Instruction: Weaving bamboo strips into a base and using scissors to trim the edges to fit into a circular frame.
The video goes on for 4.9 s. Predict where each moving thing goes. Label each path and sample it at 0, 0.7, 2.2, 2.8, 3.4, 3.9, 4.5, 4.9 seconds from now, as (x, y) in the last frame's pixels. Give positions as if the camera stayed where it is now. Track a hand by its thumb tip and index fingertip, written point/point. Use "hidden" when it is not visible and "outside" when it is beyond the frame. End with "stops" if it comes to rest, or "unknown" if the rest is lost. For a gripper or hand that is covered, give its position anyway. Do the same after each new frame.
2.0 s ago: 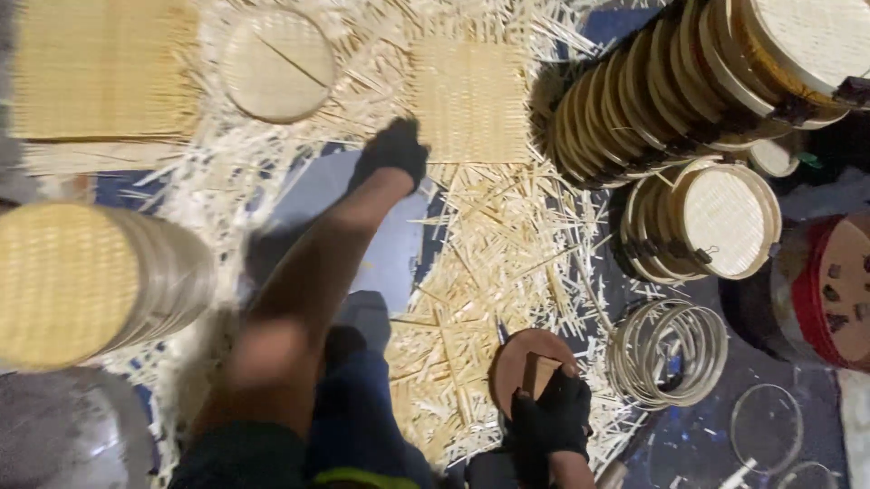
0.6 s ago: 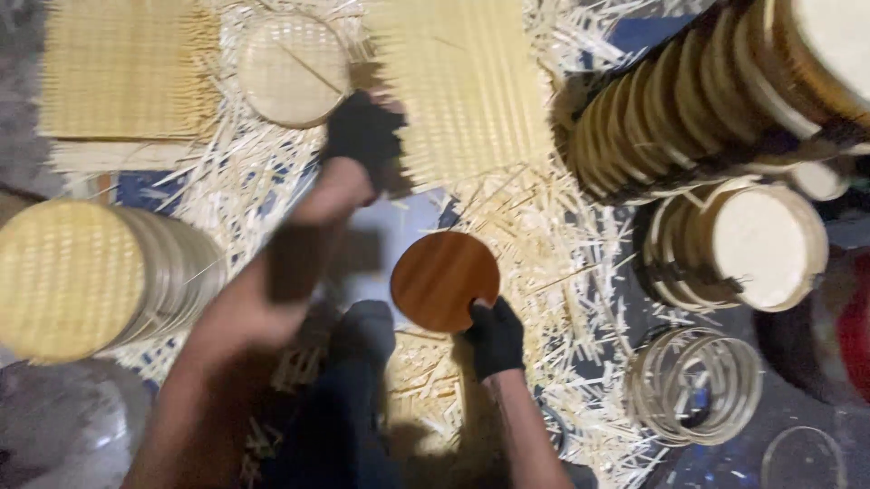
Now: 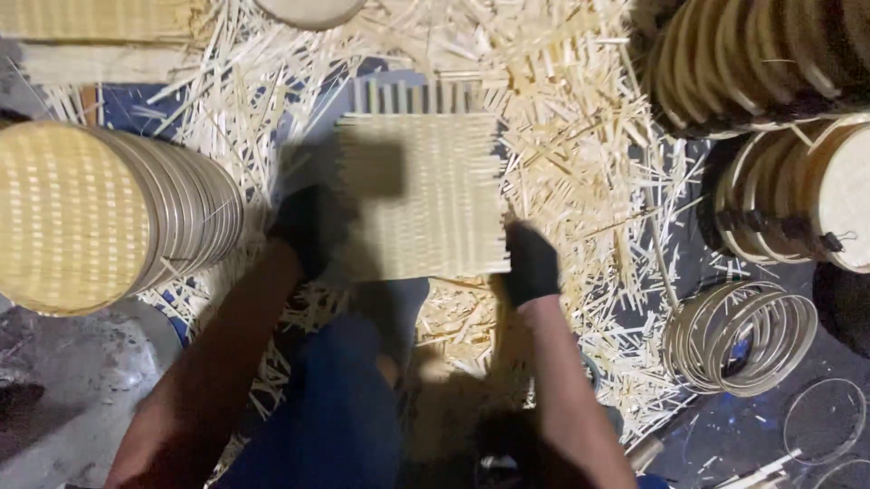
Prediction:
square woven bamboo mat: (421, 190) (437, 193) (429, 201) (424, 199) (414, 186) (425, 182) (445, 178) (432, 187)
left hand: (327, 209)/(341, 211) (332, 239)/(339, 238) (339, 218)/(339, 207) (384, 156)/(379, 136) (432, 242)/(430, 176) (425, 244)/(431, 187) (443, 254)/(429, 203) (428, 253)/(416, 203)
right hand: (504, 239)/(500, 233) (503, 203)/(506, 203) (496, 219)/(502, 208) (467, 268)/(480, 272) (445, 274)/(451, 275) (446, 249)/(435, 219) (431, 258)/(444, 215) (689, 329)/(730, 325)

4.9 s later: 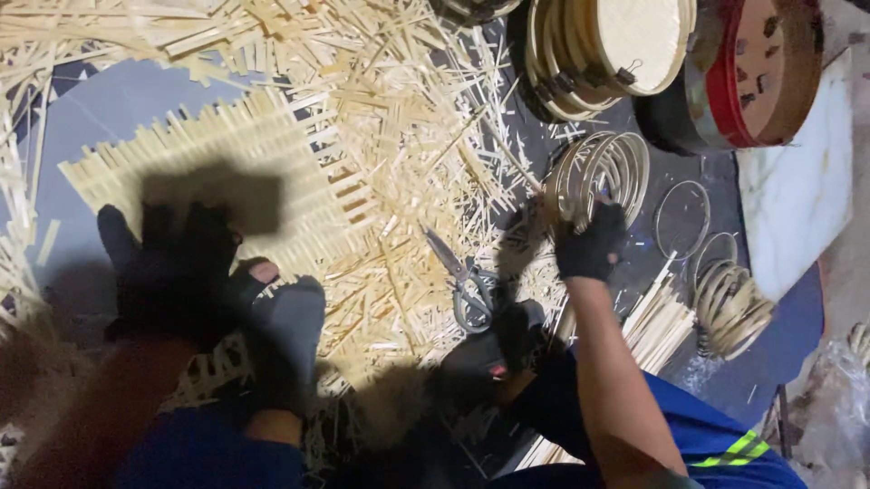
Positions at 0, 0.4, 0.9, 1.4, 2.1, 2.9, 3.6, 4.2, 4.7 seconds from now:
thin bamboo hoop: hidden hidden (705, 199) (614, 184) (475, 131) (276, 137) (250, 200) stops
bunch of thin bamboo hoops: (598, 183) (610, 201) (604, 196) (564, 206) (570, 206) (545, 200) stops
thin bamboo hoop: hidden hidden hidden hidden (495, 184) (472, 181) stops
left hand: (276, 276)/(230, 228) (272, 264)/(230, 221) (261, 259)/(230, 227) (265, 248)/(242, 229) (263, 244)/(251, 229) (214, 226)/(189, 186) (185, 252)/(173, 261) (182, 248)/(156, 238) (184, 247)/(170, 246)
right hand: (562, 214)/(590, 197) (612, 225)/(611, 240) (632, 229)/(635, 240) (559, 237)/(558, 253) (536, 198)/(527, 199) (348, 207)/(334, 205) (337, 165)/(336, 160) (318, 167)/(332, 170) (314, 166)/(325, 169)

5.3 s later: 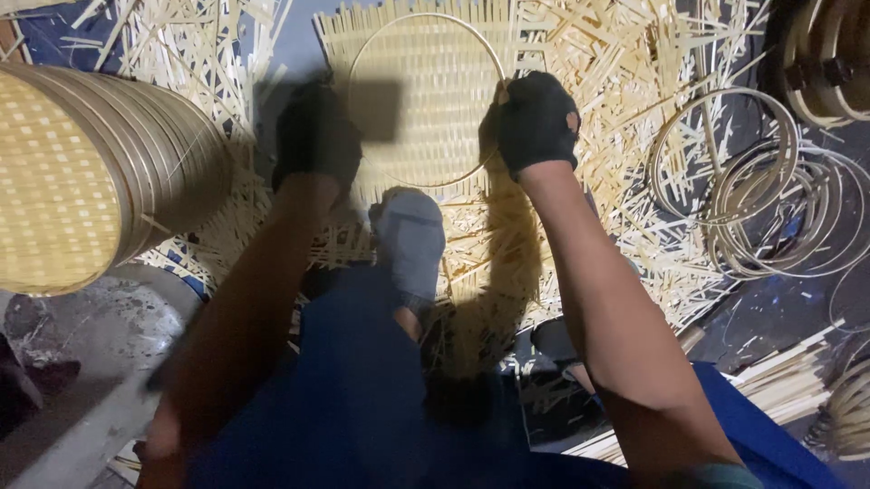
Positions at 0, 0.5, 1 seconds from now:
left hand: (342, 117)/(332, 101) (346, 124)/(343, 92) (372, 41)/(366, 57)
right hand: (501, 92)/(506, 101) (498, 103)/(503, 100) (489, 34)/(490, 56)

